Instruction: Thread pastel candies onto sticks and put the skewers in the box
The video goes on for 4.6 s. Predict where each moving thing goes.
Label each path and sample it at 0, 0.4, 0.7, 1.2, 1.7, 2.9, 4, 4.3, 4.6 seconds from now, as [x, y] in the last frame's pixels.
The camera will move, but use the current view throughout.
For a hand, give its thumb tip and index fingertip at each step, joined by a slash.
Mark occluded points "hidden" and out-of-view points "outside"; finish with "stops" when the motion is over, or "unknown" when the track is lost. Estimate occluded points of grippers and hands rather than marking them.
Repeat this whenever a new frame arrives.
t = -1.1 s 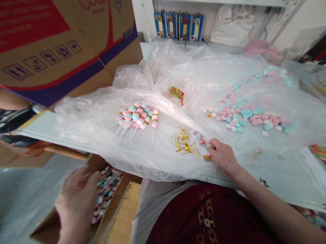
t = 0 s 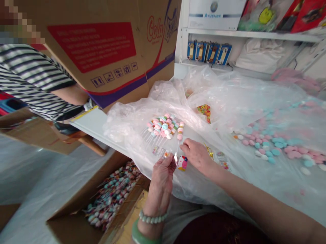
pink, white and orange candy skewer: [180, 133] [188, 134] [187, 147] [193, 142] [194, 148] [185, 166] stops
clear printed candy wrapper: [172, 158] [168, 162] [179, 162] [192, 162] [168, 154] [173, 156] [173, 155] [178, 154] [177, 154]
left hand: [174, 153]/[171, 155] [167, 154]/[170, 158] [183, 155]/[182, 158] [194, 158]/[195, 162] [162, 154]/[164, 152] [171, 153]/[172, 152] [174, 152]/[177, 152] [179, 154]/[183, 154] [179, 154]/[183, 152]
right hand: [181, 145]/[183, 149] [194, 145]/[192, 149] [196, 168]/[199, 171] [202, 163]/[205, 167] [207, 165]/[207, 171] [199, 184]/[203, 188] [201, 180]/[200, 184] [199, 187]/[198, 190] [201, 187]/[199, 188]

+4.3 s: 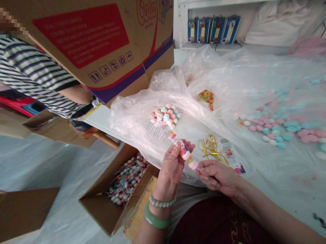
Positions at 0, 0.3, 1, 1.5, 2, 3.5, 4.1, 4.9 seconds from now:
pink, white and orange candy skewer: [186, 155] [187, 155] [185, 154] [184, 155] [188, 150] [177, 146] [176, 149] [184, 141]
clear printed candy wrapper: [178, 142] [177, 142] [173, 143] [173, 142] [181, 144] [173, 144] [174, 147] [185, 142]
left hand: [179, 142]/[183, 142] [179, 142]/[183, 141] [174, 139]/[179, 139] [175, 139]/[181, 143] [183, 141]/[189, 143] [170, 138]/[180, 139] [167, 137]/[173, 137] [192, 145]/[195, 145]
right hand: [199, 172]/[199, 175] [201, 173]/[199, 173] [199, 168]/[200, 169] [196, 169]/[199, 173] [201, 162]/[203, 166] [199, 159]/[199, 164] [198, 161]/[198, 167] [201, 156]/[196, 157]

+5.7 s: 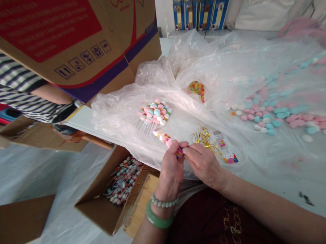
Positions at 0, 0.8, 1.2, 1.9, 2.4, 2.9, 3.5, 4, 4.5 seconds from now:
pink, white and orange candy skewer: [168, 140] [175, 131] [182, 129] [183, 125] [184, 127] [194, 130] [198, 130] [199, 129] [220, 207]
clear printed candy wrapper: [169, 141] [175, 131] [182, 128] [183, 125] [184, 127] [194, 130] [198, 129] [199, 129] [220, 207]
gold twist tie: hidden hidden [204, 127] [204, 127] [191, 147] [195, 149] [191, 141] [192, 142] [198, 175]
left hand: [178, 140]/[184, 144] [188, 143]/[191, 155] [183, 141]/[184, 147] [187, 138]/[187, 143] [183, 140]/[186, 147] [191, 142]/[190, 149] [196, 142]/[195, 152] [193, 140]/[191, 152] [203, 178]/[196, 183]
right hand: [186, 155]/[181, 154] [186, 141]/[185, 137] [203, 127]/[202, 131] [207, 125]/[204, 127] [198, 148]/[198, 149] [198, 151]/[199, 152] [199, 143]/[190, 145] [196, 144]/[196, 140] [205, 185]/[206, 189]

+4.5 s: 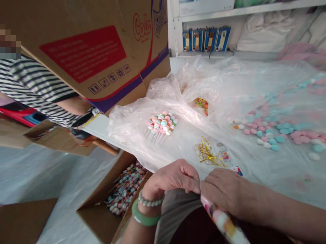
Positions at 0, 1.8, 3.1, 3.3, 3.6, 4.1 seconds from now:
blue, pink and orange candy skewer: hidden hidden [159, 125] [165, 125] [177, 137] [192, 136]
clear printed candy wrapper: [227, 157] [231, 156] [145, 155] [146, 156] [165, 152] [184, 150]
left hand: [204, 187]/[197, 192] [147, 161]/[145, 156] [147, 147]/[149, 151] [145, 149]/[148, 153] [166, 147]/[167, 151] [180, 144]/[181, 148]
right hand: [207, 195]/[208, 200] [240, 162]/[239, 166] [156, 129]/[156, 130] [164, 131]/[166, 131] [185, 154]/[188, 159] [199, 154]/[200, 160]

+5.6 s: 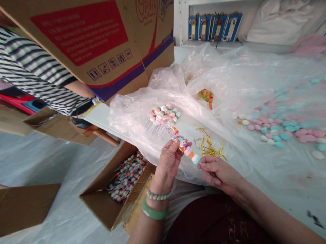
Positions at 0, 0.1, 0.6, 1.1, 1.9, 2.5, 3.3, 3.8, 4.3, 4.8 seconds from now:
blue, pink and orange candy skewer: [188, 152] [188, 152] [190, 147] [189, 146] [184, 150] [178, 146] [178, 145] [177, 145] [181, 140] [184, 137]
clear printed candy wrapper: [179, 140] [175, 140] [179, 138] [177, 137] [173, 140] [169, 140] [168, 137] [175, 144] [184, 142] [185, 138]
left hand: [179, 139]/[181, 139] [176, 138]/[177, 138] [188, 141]/[189, 142] [186, 140]/[190, 144] [174, 133]/[184, 141] [168, 134]/[178, 138] [165, 132]/[173, 130] [171, 133]/[178, 139] [191, 140]/[194, 145] [202, 148]/[203, 144]
right hand: [200, 166]/[202, 170] [202, 167]/[201, 169] [203, 161]/[204, 168] [203, 158]/[203, 164] [198, 165]/[198, 166] [199, 160]/[200, 165] [198, 159]/[197, 163] [195, 161]/[196, 164] [196, 156]/[199, 162] [203, 152]/[197, 155]

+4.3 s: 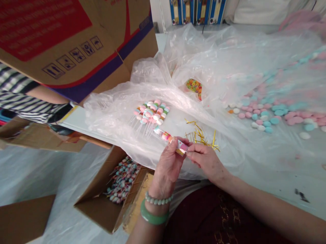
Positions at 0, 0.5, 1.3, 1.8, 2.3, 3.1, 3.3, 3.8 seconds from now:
blue, pink and orange candy skewer: [168, 138] [171, 135] [185, 133] [207, 133] [189, 130] [190, 131] [196, 131] [197, 130]
clear printed candy wrapper: [172, 140] [173, 136] [185, 134] [207, 133] [189, 129] [190, 131] [196, 131] [197, 129]
gold twist tie: [214, 137] [214, 137] [214, 137] [216, 135] [217, 134] [221, 132] [210, 135] [192, 143]
left hand: [178, 138]/[183, 142] [191, 144]/[192, 140] [199, 145]/[202, 137] [200, 144]/[199, 149] [188, 143]/[188, 147] [190, 144]/[189, 148] [197, 145]/[195, 149] [197, 142]/[195, 152]
right hand: [186, 154]/[189, 159] [193, 148]/[188, 152] [197, 150]/[200, 151] [206, 133]/[206, 134] [222, 135]/[217, 138] [227, 134]/[225, 138] [217, 139]/[214, 142] [198, 146]/[200, 148]

